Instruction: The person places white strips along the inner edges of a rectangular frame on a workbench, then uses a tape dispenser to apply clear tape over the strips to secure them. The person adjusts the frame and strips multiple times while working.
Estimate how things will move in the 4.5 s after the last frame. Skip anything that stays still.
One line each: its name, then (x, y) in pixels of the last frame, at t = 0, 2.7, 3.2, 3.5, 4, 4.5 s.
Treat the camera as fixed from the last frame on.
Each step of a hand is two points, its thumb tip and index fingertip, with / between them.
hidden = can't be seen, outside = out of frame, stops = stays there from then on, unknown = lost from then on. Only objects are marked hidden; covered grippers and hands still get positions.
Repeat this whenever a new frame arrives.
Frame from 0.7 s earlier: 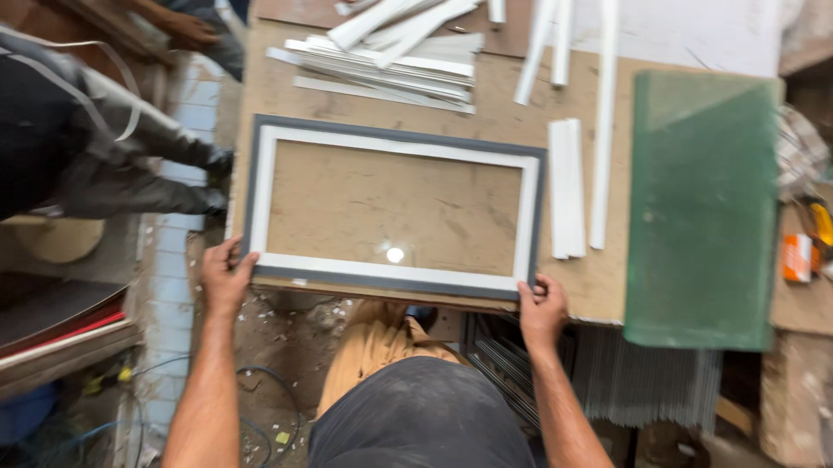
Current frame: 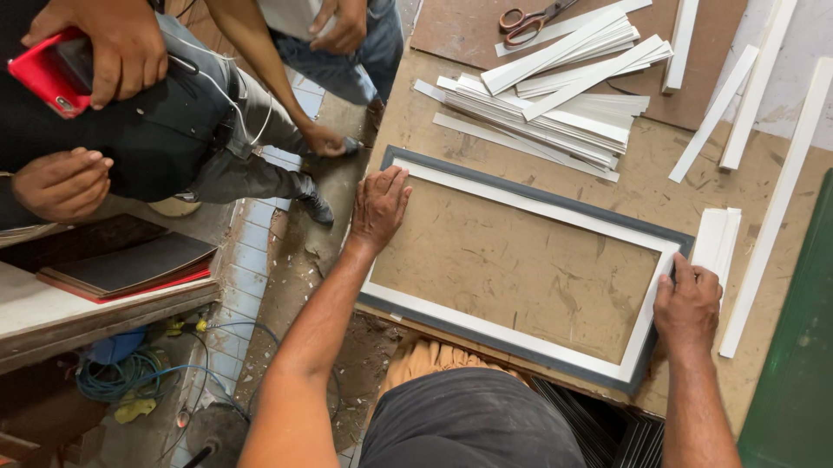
grey frame with glass and white strips: (515, 268) (529, 313) (529, 325) (527, 322) (512, 303) (514, 307)
left hand: (410, 191)/(406, 169) (361, 284)/(347, 264) stops

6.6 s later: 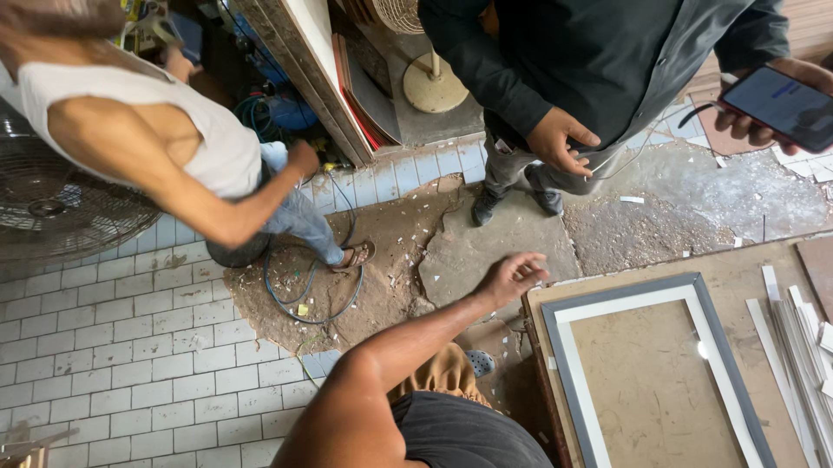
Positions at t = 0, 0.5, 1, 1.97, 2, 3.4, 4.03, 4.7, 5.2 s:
blue tape dispenser: (185, 39) (185, 39) (185, 39) (644, 426) (647, 450) outside stops
left hand: (544, 276)/(543, 260) (426, 221)/(412, 205) (444, 227)/(404, 198) (635, 378)/(629, 455) (639, 402)/outside outside outside outside outside

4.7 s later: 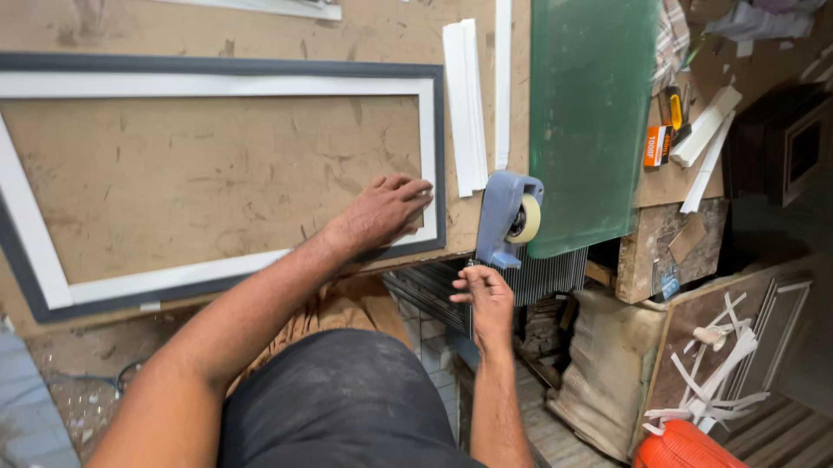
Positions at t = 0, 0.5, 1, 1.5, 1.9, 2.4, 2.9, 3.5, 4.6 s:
left hand: (413, 238)/(430, 202) (410, 242)/(425, 205) (411, 242)/(426, 203) (409, 242)/(424, 205) (408, 241)/(424, 205) (408, 242)/(423, 203) (408, 242)/(421, 204) (458, 232)/(461, 197) (414, 118)/(394, 91)
right hand: (472, 275)/(465, 274) (429, 243)/(446, 232) (422, 241)/(445, 238) (432, 268)/(456, 268) (516, 254)/(508, 256) (504, 276)/(502, 272) (505, 281)/(510, 281) (455, 230)/(464, 218) (422, 80)/(423, 81)

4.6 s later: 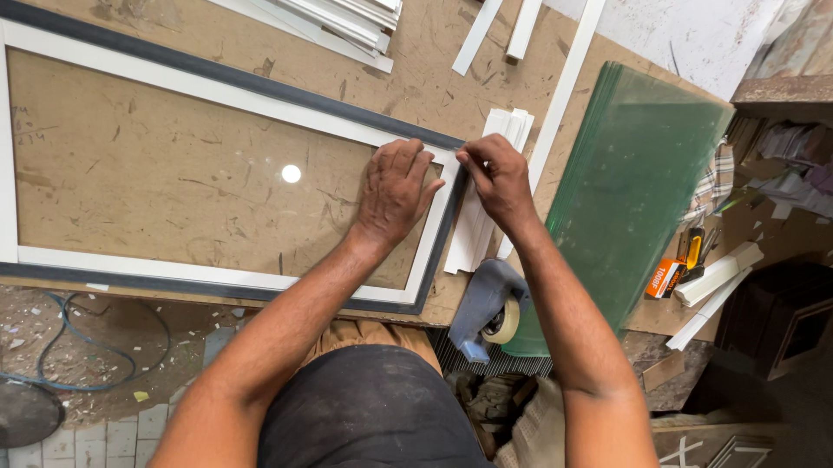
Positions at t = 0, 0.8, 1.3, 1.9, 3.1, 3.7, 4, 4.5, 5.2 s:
left hand: (440, 185)/(429, 155) (442, 184)/(440, 156) (436, 184)/(449, 155) (436, 186)/(451, 136) (292, 272)/(297, 254) (282, 325)/(287, 310) (289, 326)/(292, 309) (231, 335)/(237, 302) outside
right hand: (462, 155)/(462, 154) (450, 150)/(468, 135) (503, 206)/(518, 207) (459, 228)/(485, 236) (505, 348)/(507, 343) (481, 363)/(474, 360) (478, 362)/(477, 359) (281, 350)/(294, 329) (4, 226)/outside

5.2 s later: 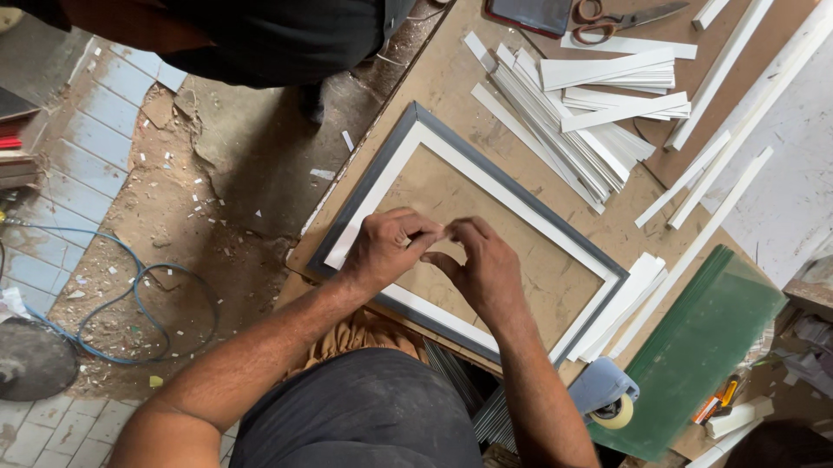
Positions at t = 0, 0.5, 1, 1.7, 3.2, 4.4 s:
left hand: (439, 235)/(438, 225) (426, 181)/(427, 174) (437, 191)/(423, 151) (431, 193)/(418, 160) (333, 248)/(305, 251) (407, 247)/(416, 232)
right hand: (424, 262)/(448, 228) (443, 175)/(440, 177) (430, 127)/(434, 123) (425, 140)/(469, 106) (595, 433)/(586, 426) (543, 434)/(540, 429)

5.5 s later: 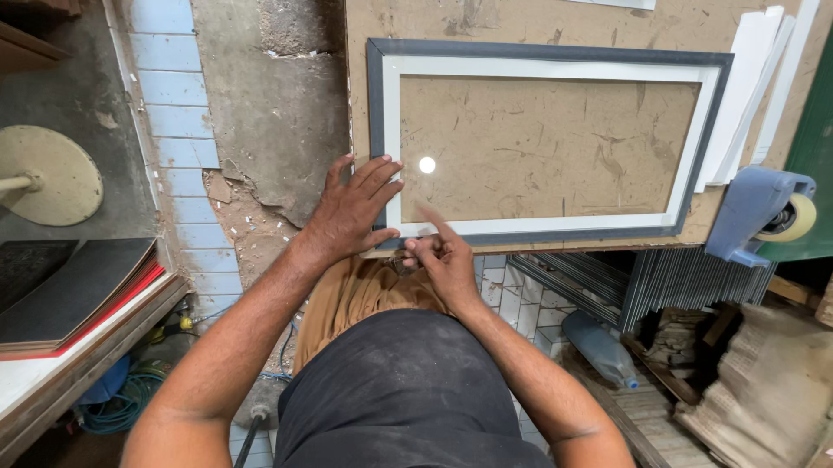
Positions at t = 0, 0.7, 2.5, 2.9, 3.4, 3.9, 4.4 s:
empty dark grey frame: hidden hidden (642, 274) (663, 311) (709, 286) (549, 156) (534, 155)
left hand: (394, 237)/(398, 182) (391, 225)/(394, 184) (492, 323)/(499, 276) (514, 305)/(500, 266) (430, 324)/(407, 281) (406, 198)/(362, 176) (406, 248)/(379, 201)
right hand: (414, 241)/(417, 219) (401, 229)/(418, 229) (647, 285)/(650, 282) (655, 315)/(651, 308) outside (710, 172)/(744, 149) (672, 236)/(707, 211)

